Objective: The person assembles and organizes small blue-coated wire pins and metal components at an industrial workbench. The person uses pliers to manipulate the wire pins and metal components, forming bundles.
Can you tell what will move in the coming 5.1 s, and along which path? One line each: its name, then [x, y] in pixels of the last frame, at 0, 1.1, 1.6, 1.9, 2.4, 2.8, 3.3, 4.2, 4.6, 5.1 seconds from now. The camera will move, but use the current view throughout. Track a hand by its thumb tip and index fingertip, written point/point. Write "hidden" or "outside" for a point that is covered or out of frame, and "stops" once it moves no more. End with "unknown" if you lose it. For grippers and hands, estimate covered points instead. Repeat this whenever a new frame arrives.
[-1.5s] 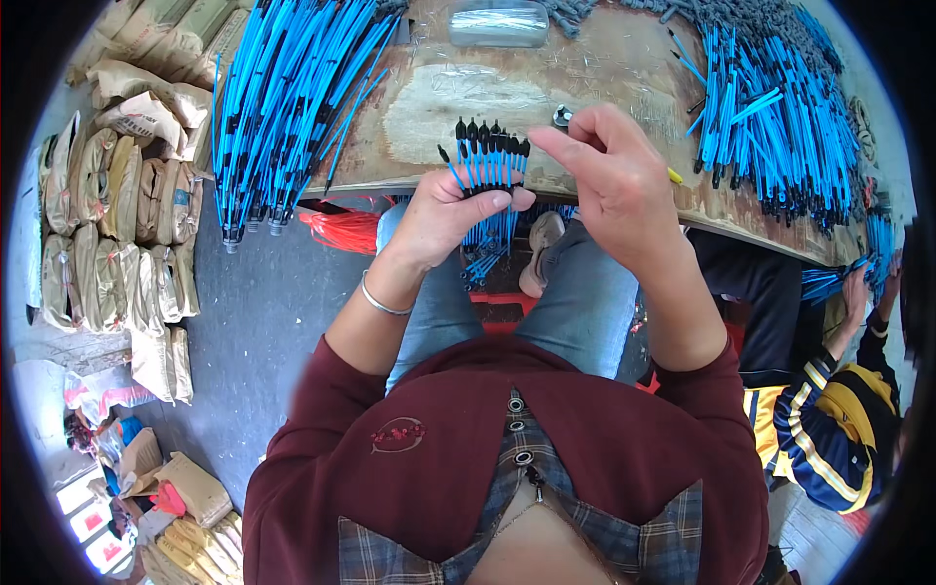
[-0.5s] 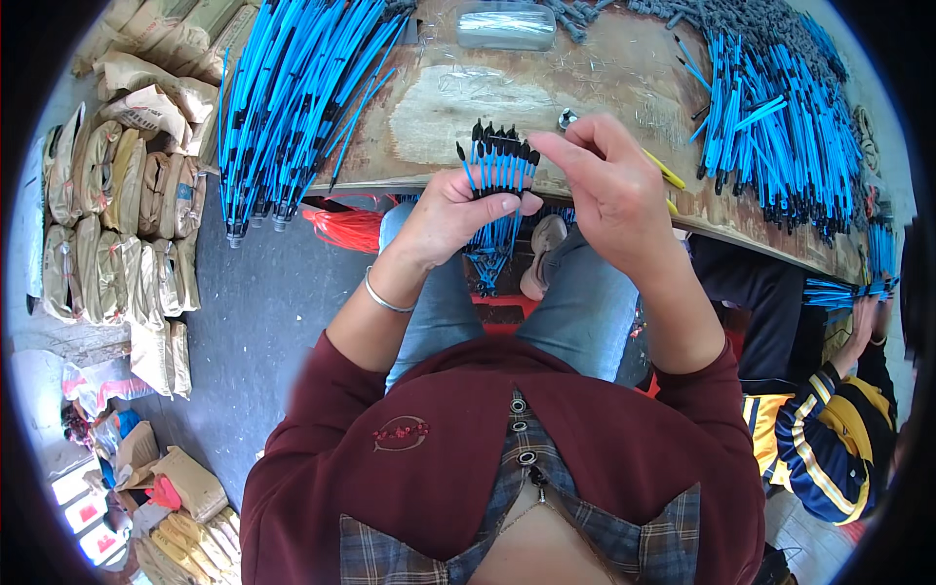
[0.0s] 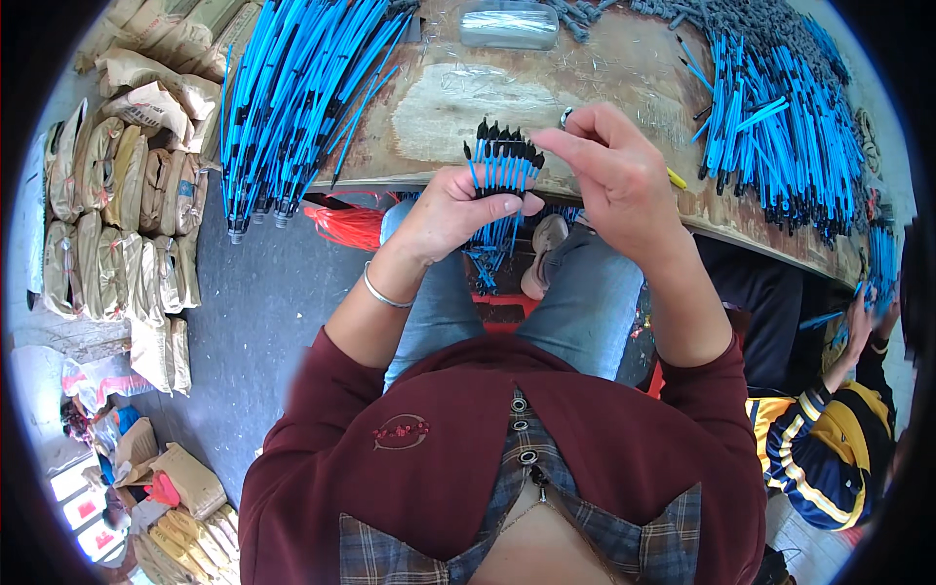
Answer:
bundle of blue umbrella ribs: [497, 197] [498, 197] [498, 206] [497, 222] stops
thin metal wire: [526, 142] hidden [496, 199] [477, 207] [485, 205] stops
thin metal wire: hidden hidden hidden hidden [573, 176] [568, 165] [560, 162] [551, 162] [542, 162] [528, 159]
left hand: [515, 202]/[531, 183] [518, 208]/[533, 194] [515, 222]/[530, 203] [518, 227]/[537, 203] [520, 238]/[533, 206] [521, 235]/[534, 201] [523, 233]/[538, 200] [527, 236]/[542, 205] stops
right hand: [575, 155]/[545, 133] [532, 160]/[516, 105] [519, 24]/[520, 21] [520, 15]/[522, 13] [606, 192]/[597, 175] [605, 185]/[593, 160] [599, 185]/[586, 159] [579, 179]/[570, 160] [577, 179]/[567, 156] [569, 176]/[543, 146]

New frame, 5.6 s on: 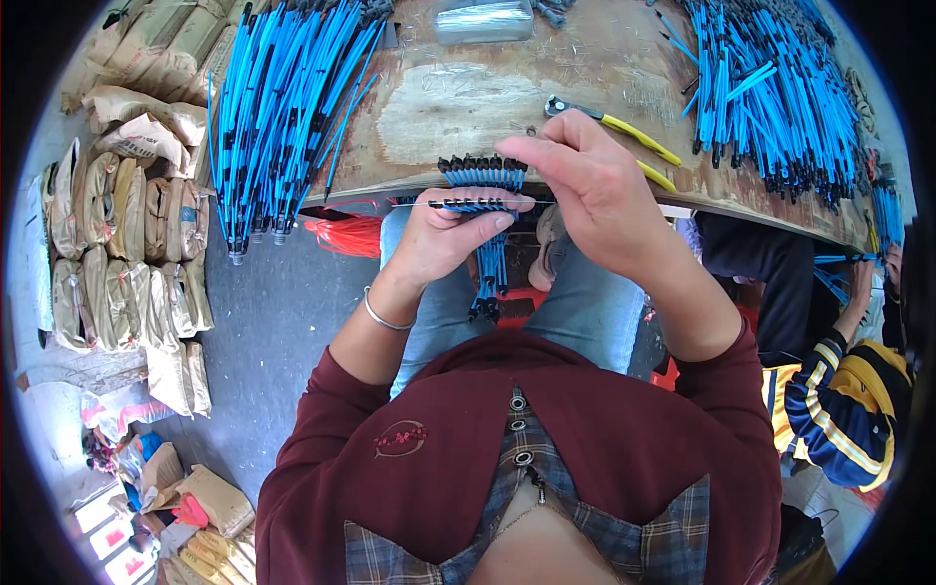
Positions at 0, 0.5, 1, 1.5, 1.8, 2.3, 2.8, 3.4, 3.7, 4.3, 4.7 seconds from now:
bundle of blue umbrella ribs: [487, 216] [489, 220] [493, 224] [496, 214] [458, 124] [479, 279] [482, 254] [501, 260] stops
thin metal wire: [472, 203] [474, 208] [468, 210] [482, 198] [475, 255] [461, 379] [457, 367] [476, 373] [478, 372] stops
thin metal wire: [494, 161] [494, 167] [472, 176] [489, 158] [485, 212] [475, 325] [481, 310] [502, 318] [497, 317] [506, 319] [508, 316]
left hand: [506, 221]/[519, 199] [508, 222]/[522, 203] [509, 229]/[519, 210] [511, 212]/[522, 198] [486, 104]/[492, 89] [500, 283]/[516, 245] [489, 295]/[513, 266] [502, 291]/[525, 270] [501, 307]/[520, 278] stops
right hand: [548, 167]/[511, 149] [536, 183]/[512, 153] [518, 187]/[492, 160] [565, 154]/[560, 114] [609, 146]/[613, 113] [596, 44]/[594, 29] [488, 15]/[495, 14] [600, 160]/[591, 148] [602, 164]/[589, 150] [611, 168]/[599, 154] [598, 160]/[585, 147]

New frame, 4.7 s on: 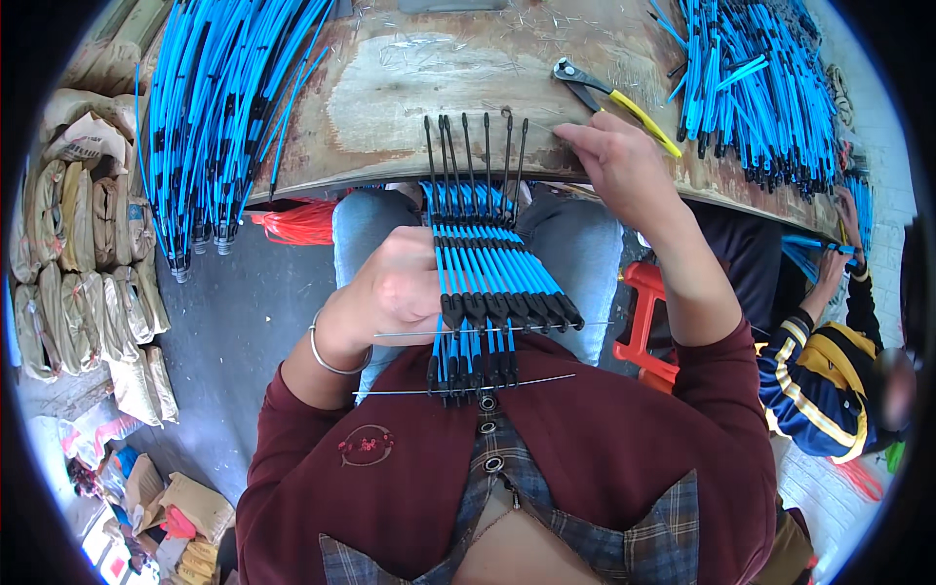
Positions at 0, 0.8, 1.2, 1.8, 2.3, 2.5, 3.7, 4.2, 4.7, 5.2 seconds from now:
bundle of blue umbrella ribs: [484, 263] [471, 249] [461, 242] [452, 234] [441, 228] [441, 230] [454, 230] [453, 224] stops
thin metal wire: [467, 389] [456, 363] [442, 348] [433, 330] [427, 317] [428, 319] [434, 313] [431, 307] [432, 309] [424, 304]
thin metal wire: [490, 329] [479, 304] [461, 285] [452, 270] [444, 256] [445, 258] [458, 257] [453, 249] [453, 248] [445, 239]
thin metal wire: [541, 127] [505, 108] [484, 100] [468, 95] [432, 93] [428, 96] [467, 107] [461, 101] [444, 93] [436, 90]
left hand: [485, 312]/[506, 281] [472, 301]/[487, 269] [467, 282]/[479, 273] [456, 266]/[479, 249] [449, 263]/[478, 244] [457, 270]/[477, 255] [456, 249]/[474, 257] [455, 254]/[477, 261] [454, 247]/[471, 238] [434, 242]/[463, 205]
right hand: [579, 145]/[564, 130] [548, 116]/[523, 103] [523, 104]/[501, 95] [503, 97]/[490, 90] [485, 97]/[445, 89] [491, 103]/[434, 102] [519, 105]/[490, 103] [507, 99]/[481, 98] [496, 94]/[470, 91] [482, 107]/[434, 105]

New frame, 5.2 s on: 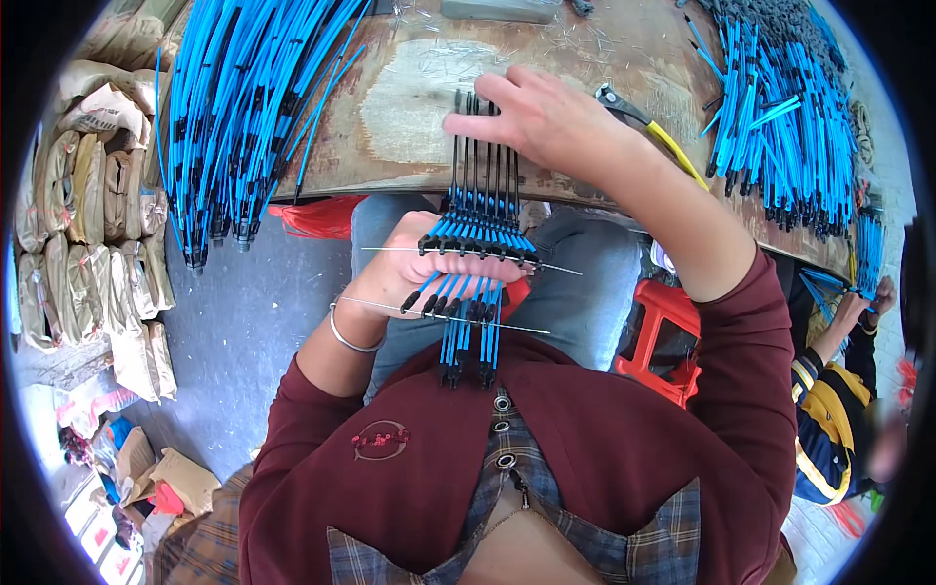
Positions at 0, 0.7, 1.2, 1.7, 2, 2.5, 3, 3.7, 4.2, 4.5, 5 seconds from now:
bundle of blue umbrella ribs: [480, 237] [508, 351] [494, 262] [521, 267] [528, 261] [526, 257] [534, 245] [523, 250] [517, 258] [515, 258] [515, 246]
thin metal wire: [446, 317] [476, 459] hidden hidden hidden hidden hidden hidden hidden hidden hidden
thin metal wire: [472, 254] [517, 415] [497, 224] hidden hidden hidden hidden hidden hidden hidden hidden
thin metal wire: [475, 102] hidden hidden [528, 200] [525, 193] [538, 198] [549, 203] [532, 201] [542, 199] [539, 199] [522, 197]
gray plastic umbrella runner: hidden hidden hidden hidden hidden hidden hidden [442, 2] [489, 190] [487, 199] [485, 182]
left hand: [463, 259]/[491, 221] [521, 400]/[535, 390] [511, 276]/[518, 260] [535, 284]/[544, 259] [492, 268]/[488, 229] [501, 225]/[507, 206] [457, 42]/[458, 5] outside [468, 182]/[490, 147] [464, 195]/[489, 160] [493, 224]/[485, 147]
right hand: [521, 124]/[472, 118] [532, 268]/[502, 264] [529, 294]/[499, 264] [496, 271]/[541, 219] [498, 266]/[533, 236] [502, 258]/[527, 231] [515, 241]/[538, 227] [504, 246]/[526, 230] [498, 257]/[520, 240] [495, 257]/[520, 240] [485, 248]/[518, 229]

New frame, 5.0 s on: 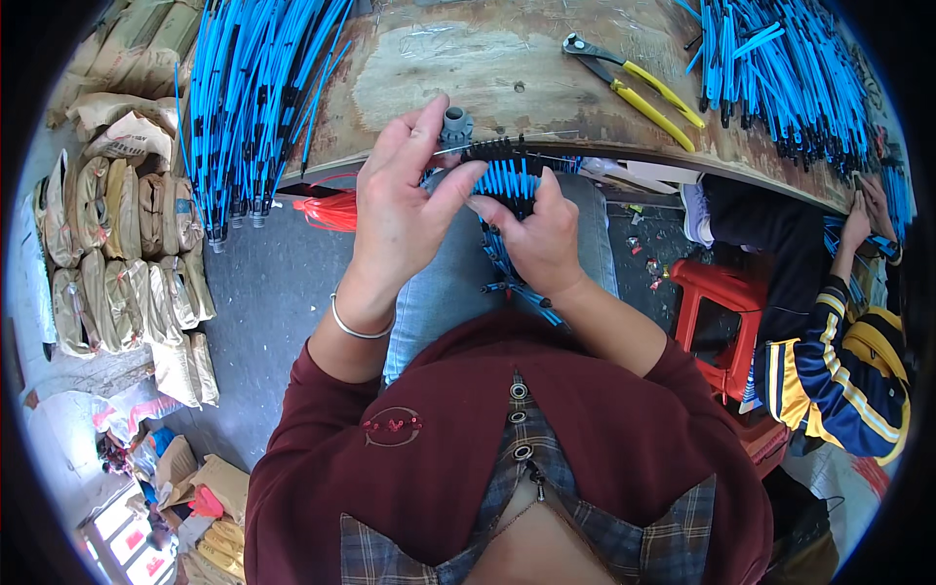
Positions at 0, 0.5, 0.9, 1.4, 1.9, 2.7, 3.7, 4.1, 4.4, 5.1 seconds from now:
bundle of blue umbrella ribs: [506, 197] [505, 200] [500, 197] [487, 191] [479, 197] [485, 199] [498, 201] stops
thin metal wire: [500, 143] [493, 145] [483, 148] [473, 142] [472, 132] [477, 140] [474, 162] [476, 166] [477, 169] [465, 173]
gray plastic umbrella runner: [455, 129] [456, 139] [456, 143] [443, 136] [437, 146] [449, 156] [459, 158] stops
left hand: [471, 169]/[448, 97] [469, 172]/[447, 108] [469, 177]/[446, 123] [446, 168]/[439, 119] [436, 173]/[433, 124] [447, 180]/[455, 133] [459, 191]/[457, 138] stops
right hand: [476, 202]/[508, 180] [482, 207]/[506, 180] [485, 200]/[502, 180] [475, 189]/[505, 183] [468, 191]/[497, 177] [484, 190]/[501, 183] [477, 196]/[503, 187] [478, 194]/[510, 190] [486, 185]/[515, 192] [477, 191]/[504, 195]

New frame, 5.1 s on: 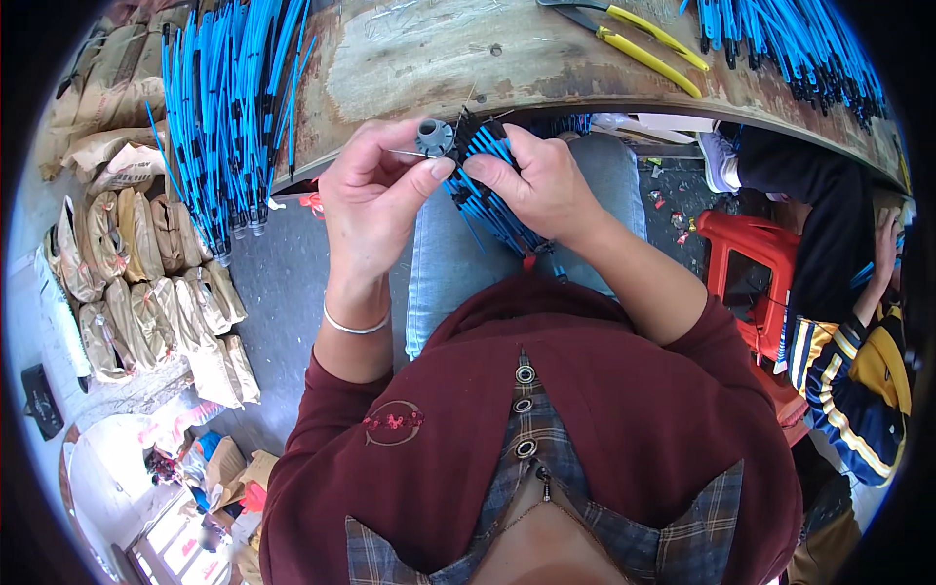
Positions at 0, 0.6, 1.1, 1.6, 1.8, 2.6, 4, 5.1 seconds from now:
bundle of blue umbrella ribs: [488, 178] [498, 185] [494, 183] [499, 186] [501, 185] [488, 188] [486, 211] [493, 201]
gray plastic umbrella runner: [434, 137] [441, 139] [439, 145] [442, 142] [444, 139] [432, 140] [440, 172] [446, 124]
left hand: [446, 165]/[428, 120] [462, 166]/[431, 133] [453, 177]/[435, 130] [456, 175]/[443, 125] [466, 170]/[446, 122] [443, 165]/[420, 123] [438, 206]/[434, 156] [462, 145]/[420, 115]
right hand: [465, 167]/[497, 166] [477, 171]/[499, 163] [471, 195]/[492, 166] [471, 190]/[494, 163] [474, 187]/[502, 166] [471, 178]/[498, 159] [469, 197]/[479, 197] [469, 175]/[475, 163]

